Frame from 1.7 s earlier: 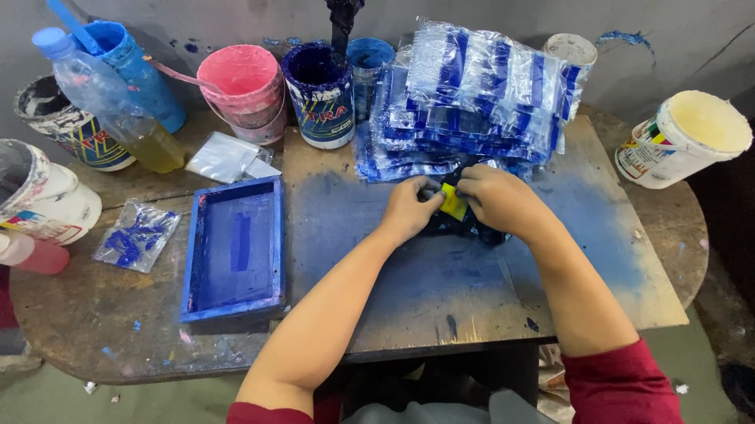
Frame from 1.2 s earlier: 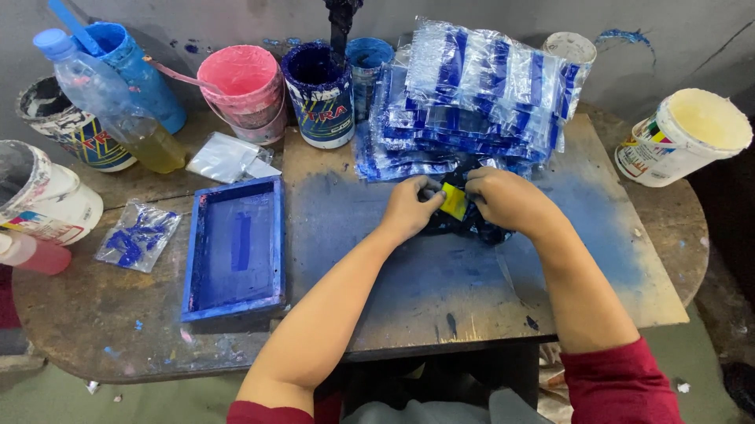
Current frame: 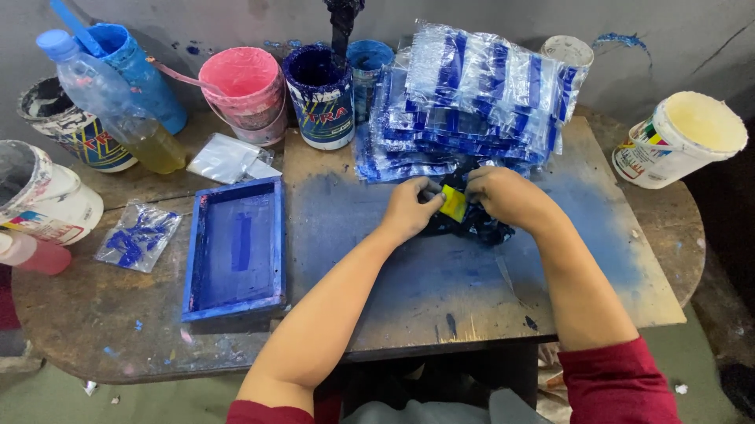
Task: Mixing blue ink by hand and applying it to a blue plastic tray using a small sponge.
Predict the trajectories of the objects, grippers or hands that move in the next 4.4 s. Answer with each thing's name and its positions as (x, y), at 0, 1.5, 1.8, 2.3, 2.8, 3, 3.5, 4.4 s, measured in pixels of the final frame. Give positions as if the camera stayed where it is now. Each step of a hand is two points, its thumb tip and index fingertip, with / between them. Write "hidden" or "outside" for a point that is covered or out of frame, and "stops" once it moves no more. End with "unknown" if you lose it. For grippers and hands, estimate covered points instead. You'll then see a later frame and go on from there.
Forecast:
right hand: (480, 194)/(464, 192) (479, 209)/(465, 208) (465, 197)/(457, 189) (451, 200)/(445, 195) (449, 215)/(436, 211) (455, 218)/(440, 217) (469, 224)/(453, 223) (470, 209)/(459, 212)

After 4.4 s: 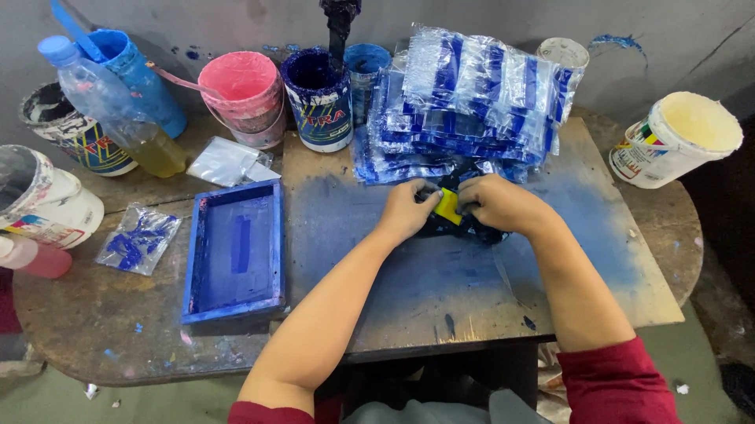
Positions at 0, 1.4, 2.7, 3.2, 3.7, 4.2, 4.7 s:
small yellow sponge: (448, 206) (452, 205) (437, 184) (440, 181) (442, 182) (446, 195) (444, 184)
dark ink-stained rag: (465, 217) (475, 206) (463, 205) (460, 202) (457, 209) stops
left hand: (438, 191)/(436, 190) (439, 198)/(438, 191) (422, 178)/(421, 173) (425, 176)/(424, 171) (430, 186)/(437, 179) (440, 195)/(441, 184) (438, 197)/(441, 185)
right hand: (468, 209)/(457, 212) (503, 178)/(488, 168) (480, 185)/(480, 177) (480, 175)/(485, 158) (443, 199)/(441, 191) (453, 182)/(450, 181) (447, 198)/(440, 195)

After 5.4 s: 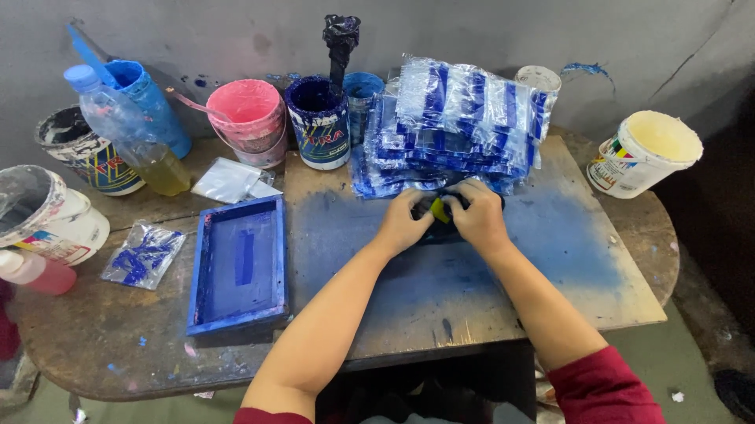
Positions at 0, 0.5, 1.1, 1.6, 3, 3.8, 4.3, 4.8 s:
right hand: (447, 194)/(447, 193) (450, 196)/(450, 195) (438, 201)/(434, 198) (439, 202)/(436, 198) (471, 192)/(472, 188) (448, 200)/(444, 199) (441, 204)/(433, 203) (452, 197)/(449, 194)

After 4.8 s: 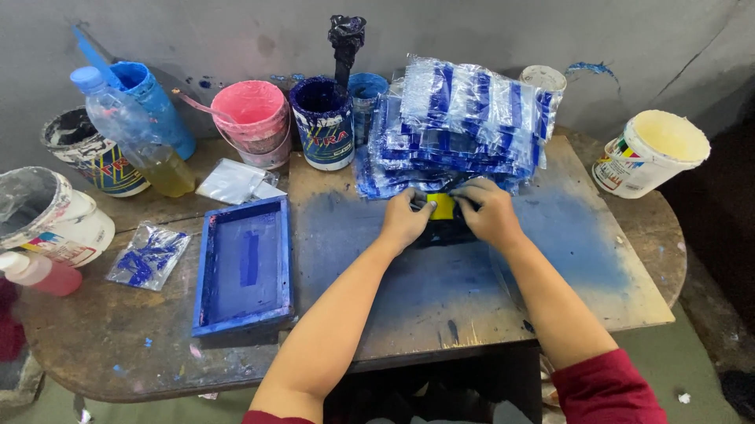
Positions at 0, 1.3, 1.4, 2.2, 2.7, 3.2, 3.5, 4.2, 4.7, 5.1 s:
small yellow sponge: (440, 206) (443, 219) (443, 219) (437, 219) (436, 222) (442, 223) (438, 219) (437, 197) (442, 204) (444, 211)
dark ink-stained rag: (453, 221) (464, 212) (463, 212) (463, 205) (464, 205) (461, 213) (460, 213) (454, 214) stops
left hand: (431, 201)/(427, 201) (433, 207)/(439, 197) (435, 209)/(436, 198) (432, 208)/(438, 196) (430, 209)/(438, 196) (433, 208)/(436, 196) (429, 209)/(429, 192) (426, 191)/(422, 179) (431, 199)/(429, 189) (433, 205)/(433, 196)
right hand: (457, 197)/(453, 194) (471, 196)/(471, 190) (466, 201)/(464, 193) (443, 228)/(437, 229) (454, 241)/(440, 242) (472, 213)/(465, 202) (477, 215)/(464, 199) (474, 207)/(470, 195) (466, 198)/(455, 194) (458, 201)/(456, 195)

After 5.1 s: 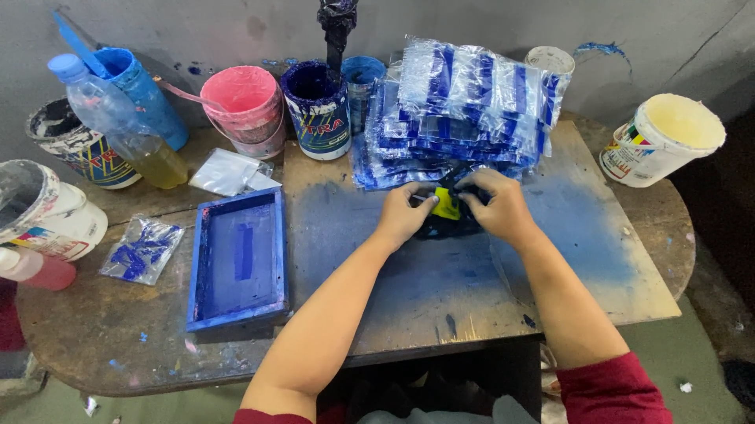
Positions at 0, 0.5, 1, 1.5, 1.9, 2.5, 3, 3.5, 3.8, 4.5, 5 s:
right hand: (459, 193)/(457, 187) (452, 209)/(449, 208) (459, 221)/(449, 225) (451, 220)/(441, 207) (449, 205)/(444, 195) (440, 215)/(437, 207) (454, 219)/(440, 212) (457, 223)/(442, 216) (465, 200)/(460, 194) (467, 207)/(455, 201) (463, 213)/(453, 205)

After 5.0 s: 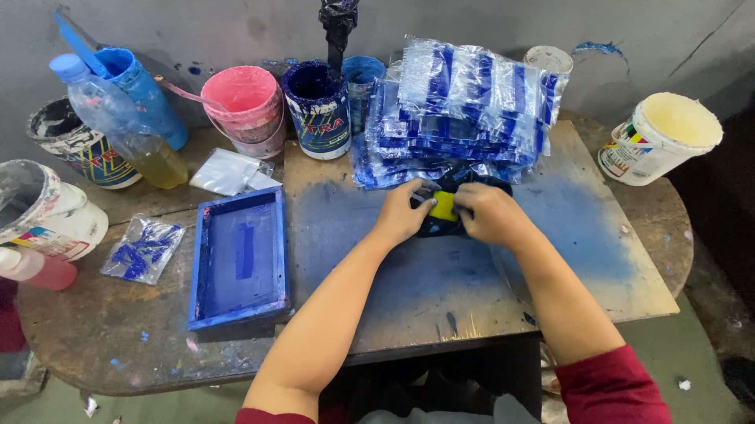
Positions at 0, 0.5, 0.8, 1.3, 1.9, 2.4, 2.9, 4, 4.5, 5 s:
right hand: (463, 210)/(453, 203) (468, 184)/(468, 179) (461, 194)/(459, 188) (455, 209)/(448, 203) (445, 202)/(442, 196) (465, 225)/(452, 216) (463, 199)/(447, 199) (450, 200)/(445, 191) (448, 200)/(445, 188) (450, 198)/(448, 195)

